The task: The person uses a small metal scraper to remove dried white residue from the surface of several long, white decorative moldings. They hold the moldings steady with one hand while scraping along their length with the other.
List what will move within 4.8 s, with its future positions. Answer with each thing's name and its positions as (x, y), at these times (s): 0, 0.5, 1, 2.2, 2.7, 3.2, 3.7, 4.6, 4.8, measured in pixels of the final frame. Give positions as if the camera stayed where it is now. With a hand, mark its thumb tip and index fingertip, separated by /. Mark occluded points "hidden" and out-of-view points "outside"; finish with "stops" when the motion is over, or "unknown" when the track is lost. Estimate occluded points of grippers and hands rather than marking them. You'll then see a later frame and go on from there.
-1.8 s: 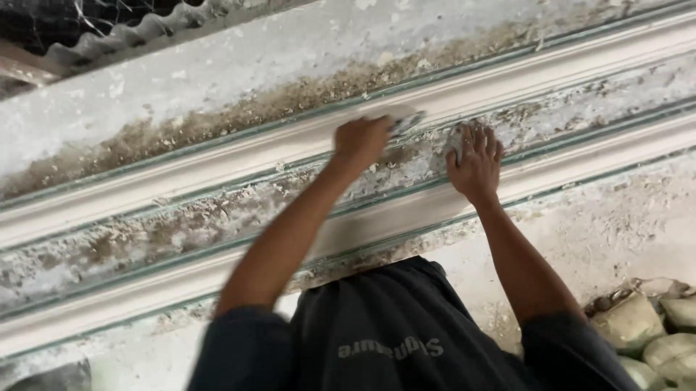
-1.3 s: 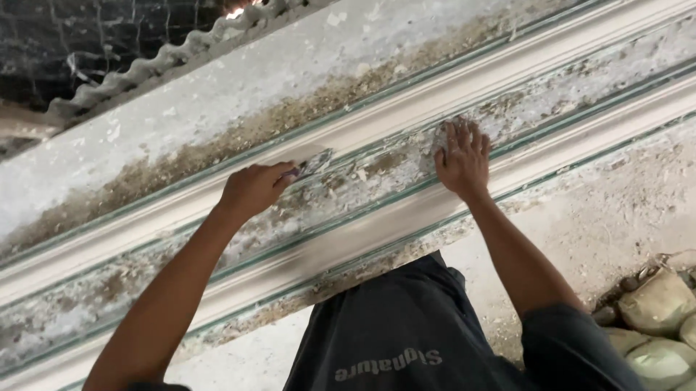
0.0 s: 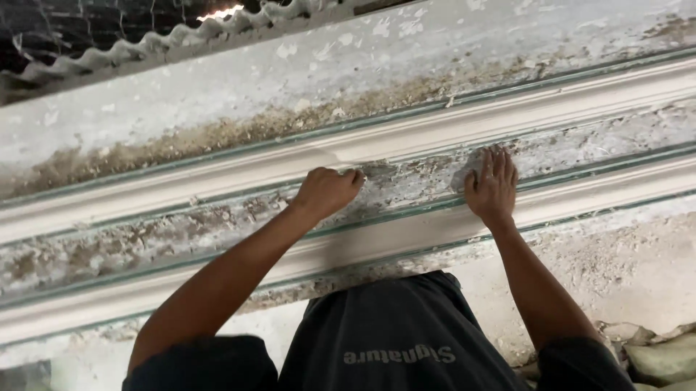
small metal scraper: (370, 172) (319, 185) (351, 168) (438, 150) (398, 157) (431, 156) (470, 158) (420, 160) (401, 156)
left hand: (350, 189)/(353, 175) (303, 197)/(306, 184) (335, 183)/(328, 186) (415, 159)/(403, 160) (382, 165)/(373, 165) (403, 171)/(417, 152) (445, 166)/(451, 157) (403, 172)/(402, 169) (378, 168)/(390, 151)

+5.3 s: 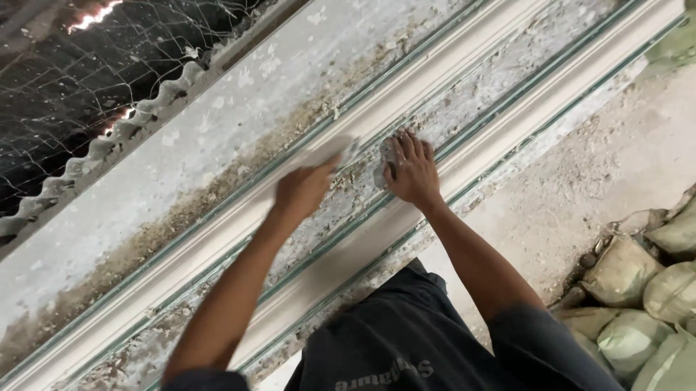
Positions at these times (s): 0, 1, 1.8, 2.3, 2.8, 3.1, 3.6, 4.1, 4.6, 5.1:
small metal scraper: (344, 156) (381, 135) (387, 139) (359, 184) (375, 174) (428, 135) (373, 158) (377, 153) (390, 145) (404, 134)
left hand: (329, 179)/(337, 157) (367, 151)/(374, 137) (371, 155)/(378, 143) (339, 211)/(347, 191) (334, 207)/(358, 181) (393, 161)/(402, 145) (365, 171)/(354, 171) (366, 170)/(356, 168) (382, 160)/(371, 161) (395, 150)/(388, 149)
right hand: (387, 166)/(395, 136) (378, 183)/(385, 151) (465, 126)/(475, 95) (465, 128)/(474, 98) (464, 131)/(469, 101) (462, 132)/(472, 101) (461, 133)/(469, 102) (458, 135)/(468, 104) (459, 135)/(465, 105) (456, 136)/(463, 106)

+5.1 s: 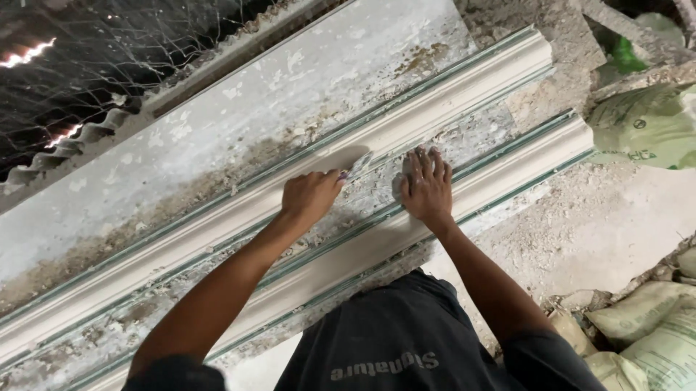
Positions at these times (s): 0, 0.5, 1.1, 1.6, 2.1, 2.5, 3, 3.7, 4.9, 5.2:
small metal scraper: (356, 168) (363, 162) (344, 186) (373, 165) (417, 149) (430, 145) (395, 144) (401, 152) (382, 185) (389, 182)
left hand: (345, 182)/(339, 179) (355, 175)/(346, 173) (307, 209)/(326, 189) (348, 182)/(354, 172) (395, 168)/(396, 161) (407, 166)/(406, 160) (381, 156)/(385, 148) (389, 164)/(385, 167) (369, 211)/(369, 199) (378, 207)/(377, 194)
right hand: (404, 178)/(414, 152) (405, 178)/(415, 152) (402, 181)/(413, 154) (403, 180)/(413, 152) (404, 180)/(416, 156) (404, 182)/(416, 154) (406, 177)/(415, 154) (424, 189)/(436, 162) (471, 168)/(485, 143) (472, 168)/(484, 144)

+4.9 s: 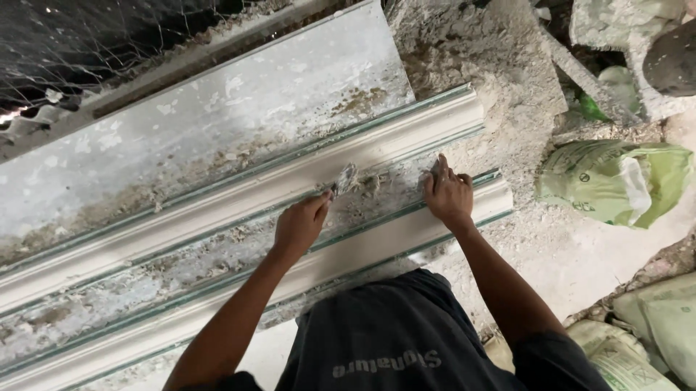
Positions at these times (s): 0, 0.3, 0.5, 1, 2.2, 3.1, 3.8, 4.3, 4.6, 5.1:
small metal scraper: (344, 180) (350, 177) (357, 181) (348, 180) (400, 148) (370, 161) (395, 149) (372, 152) (388, 149) (382, 149)
left hand: (328, 203)/(330, 192) (336, 201)/(338, 188) (344, 203)/(342, 192) (336, 206)/(337, 189) (379, 164)/(387, 156) (338, 177)/(358, 164) (371, 161)/(372, 164) (352, 165)/(358, 152) (371, 159)/(374, 153) (364, 159)/(368, 152)

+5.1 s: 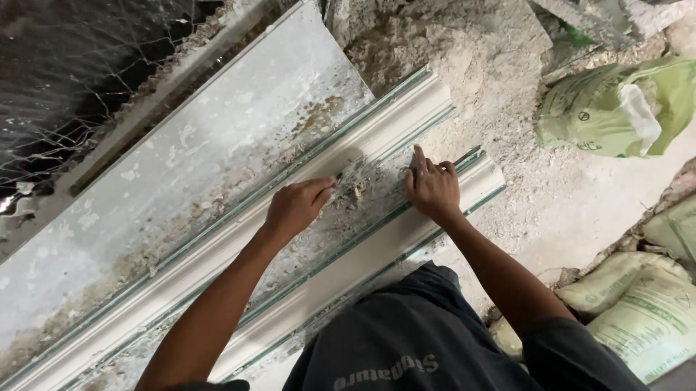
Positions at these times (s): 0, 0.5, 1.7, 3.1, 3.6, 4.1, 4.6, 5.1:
small metal scraper: (347, 175) (362, 165) (348, 169) (428, 112) (396, 154) (371, 166) (395, 154) (413, 143)
left hand: (330, 191)/(333, 181) (344, 185)/(345, 178) (332, 188)/(334, 178) (411, 123)/(408, 126) (372, 181)/(376, 164) (346, 186)/(349, 180) (367, 181)/(377, 162) (391, 172)/(395, 153)
right hand: (409, 169)/(421, 144) (407, 172)/(418, 142) (406, 172)/(419, 141) (403, 171)/(415, 141) (404, 174)/(418, 144) (402, 173)/(412, 162) (402, 172)/(412, 162) (399, 175)/(408, 169)

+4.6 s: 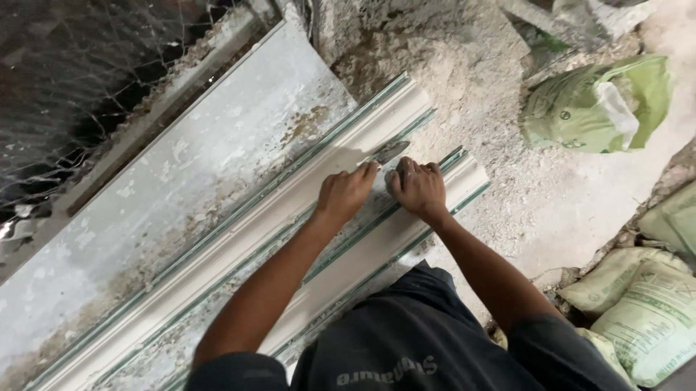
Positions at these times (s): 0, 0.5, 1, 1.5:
small metal scraper: (387, 153) (405, 141) (359, 56) (282, 73)
left hand: (361, 181)/(370, 162) (384, 171)/(387, 152) (348, 71)/(335, 59) (276, 85)/(261, 90)

